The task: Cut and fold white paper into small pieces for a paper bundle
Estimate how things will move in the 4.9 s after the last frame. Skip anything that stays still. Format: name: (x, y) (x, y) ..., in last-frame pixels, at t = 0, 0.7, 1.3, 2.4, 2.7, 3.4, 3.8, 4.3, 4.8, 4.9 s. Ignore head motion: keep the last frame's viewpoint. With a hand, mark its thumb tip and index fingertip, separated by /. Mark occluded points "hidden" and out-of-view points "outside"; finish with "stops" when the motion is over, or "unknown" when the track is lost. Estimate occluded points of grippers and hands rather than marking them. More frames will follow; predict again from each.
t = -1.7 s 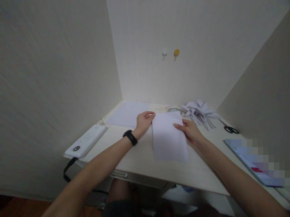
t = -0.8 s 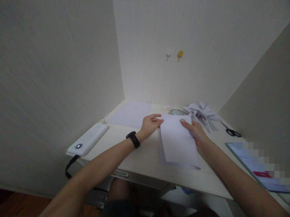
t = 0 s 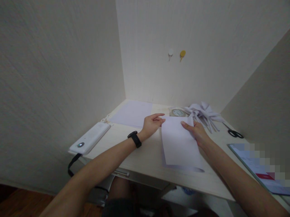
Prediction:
white paper sheet: (181, 143) (181, 144) (180, 143) (180, 146) (179, 144) (175, 144) (173, 138) (170, 137) (170, 144) (168, 147)
left hand: (166, 120)/(165, 116) (166, 121)/(165, 117) (165, 122)/(165, 119) (164, 123)/(164, 120) (164, 122)/(163, 119) (162, 122)/(162, 119) (160, 120)/(159, 117) (159, 119)/(157, 117) (152, 127)/(151, 124) (152, 129)/(151, 126)

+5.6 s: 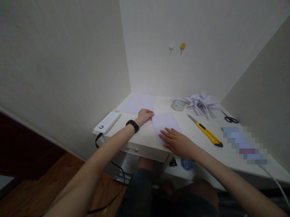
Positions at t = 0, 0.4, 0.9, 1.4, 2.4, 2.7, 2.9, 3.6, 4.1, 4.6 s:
white paper sheet: (166, 125) (166, 125) (167, 126) (168, 127) (170, 128) (170, 128) (171, 128) (178, 127) (178, 132) (180, 136)
left hand: (155, 115)/(154, 113) (156, 114)/(154, 112) (159, 133)/(154, 128) (161, 134)/(156, 130) (162, 134)/(160, 132) (161, 126)/(157, 123) (161, 122)/(156, 121) (168, 118)/(163, 116) (167, 107)/(163, 105) (168, 110)/(167, 106)
right hand: (164, 145)/(158, 136) (165, 144)/(159, 136) (165, 143)/(159, 135) (165, 146)/(162, 142) (167, 145)/(160, 142) (168, 145)/(161, 142) (168, 147)/(160, 143) (184, 117)/(184, 116) (187, 117)/(186, 119) (187, 121)/(186, 123)

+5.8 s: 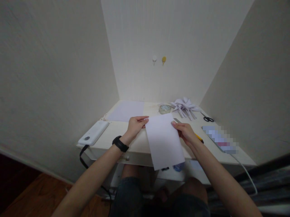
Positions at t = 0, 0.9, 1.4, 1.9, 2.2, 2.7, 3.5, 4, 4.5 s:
white paper sheet: (164, 140) (162, 135) (164, 128) (163, 125) (163, 125) (161, 125) (156, 131) (154, 136) (156, 136)
left hand: (150, 120)/(149, 117) (148, 117)/(146, 115) (158, 130)/(154, 134) (156, 128)/(152, 132) (155, 128)/(150, 132) (154, 127)/(148, 131) (150, 132)/(145, 134) (149, 140)/(147, 133) (165, 163)/(163, 149)

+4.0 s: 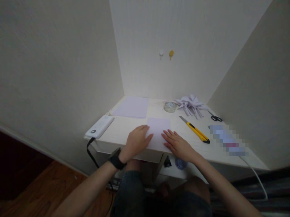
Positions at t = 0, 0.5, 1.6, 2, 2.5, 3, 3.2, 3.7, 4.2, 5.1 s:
white paper sheet: (158, 132) (160, 132) (154, 128) (156, 132) (157, 133) (156, 134) (156, 134) (157, 133) (156, 129) (153, 128)
left hand: (153, 136)/(151, 129) (168, 159)/(166, 146) (167, 149)/(168, 141) (166, 127)/(170, 124) (166, 126)/(169, 123) (168, 128)/(172, 124) (168, 127)/(172, 124) (168, 125)/(171, 121) (167, 123)/(169, 119) (167, 150)/(167, 141)
right hand: (166, 144)/(161, 135) (167, 135)/(166, 127) (173, 122)/(171, 123) (173, 120)/(175, 121) (170, 125)/(172, 126) (165, 139)/(167, 140) (163, 145)/(165, 146) (162, 146)/(165, 147) (165, 140)/(168, 142) (168, 123)/(170, 124)

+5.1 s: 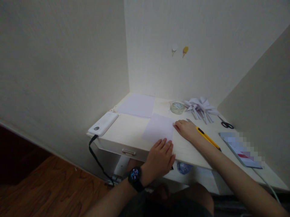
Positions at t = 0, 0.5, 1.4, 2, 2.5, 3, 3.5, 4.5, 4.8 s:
white paper sheet: (159, 130) (158, 129) (159, 128) (159, 128) (159, 129) (161, 130) (161, 128) (179, 131) (183, 129)
left hand: (174, 156)/(174, 145) (173, 156)/(174, 145) (173, 158)/(168, 143) (172, 157)/(172, 146) (166, 150)/(167, 142) (173, 151)/(170, 145) (165, 150)/(168, 150) (159, 118)/(161, 117) (163, 109)/(163, 107)
right hand: (175, 125)/(177, 126) (175, 123)/(175, 123) (172, 136)/(174, 136) (174, 123)/(174, 124) (171, 150)/(172, 150) (184, 136)/(185, 140) (195, 138)/(196, 141) (211, 118)/(209, 121) (220, 113)/(201, 115)

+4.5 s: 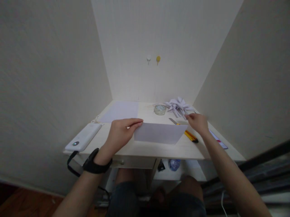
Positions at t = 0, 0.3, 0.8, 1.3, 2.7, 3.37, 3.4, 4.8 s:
white paper sheet: (159, 132) (162, 129) (163, 137) (161, 140) (165, 116) (160, 133) (161, 133) (158, 135)
yellow utility knife: (185, 131) (185, 131) (185, 131) (185, 131) (185, 131) (185, 131) (185, 131) (188, 123)
left hand: (140, 123)/(142, 122) (143, 114)/(143, 112) (151, 118)/(151, 119) (157, 123)/(158, 125) (132, 116)/(133, 116) (156, 136)/(155, 127) (158, 136)/(157, 126) (165, 137)/(162, 123)
right hand: (187, 115)/(186, 118) (187, 111)/(176, 114) (175, 118)/(175, 118) (164, 126)/(165, 129) (178, 127)/(172, 124) (183, 128)/(185, 124) (183, 128)/(185, 124) (185, 130)/(186, 129)

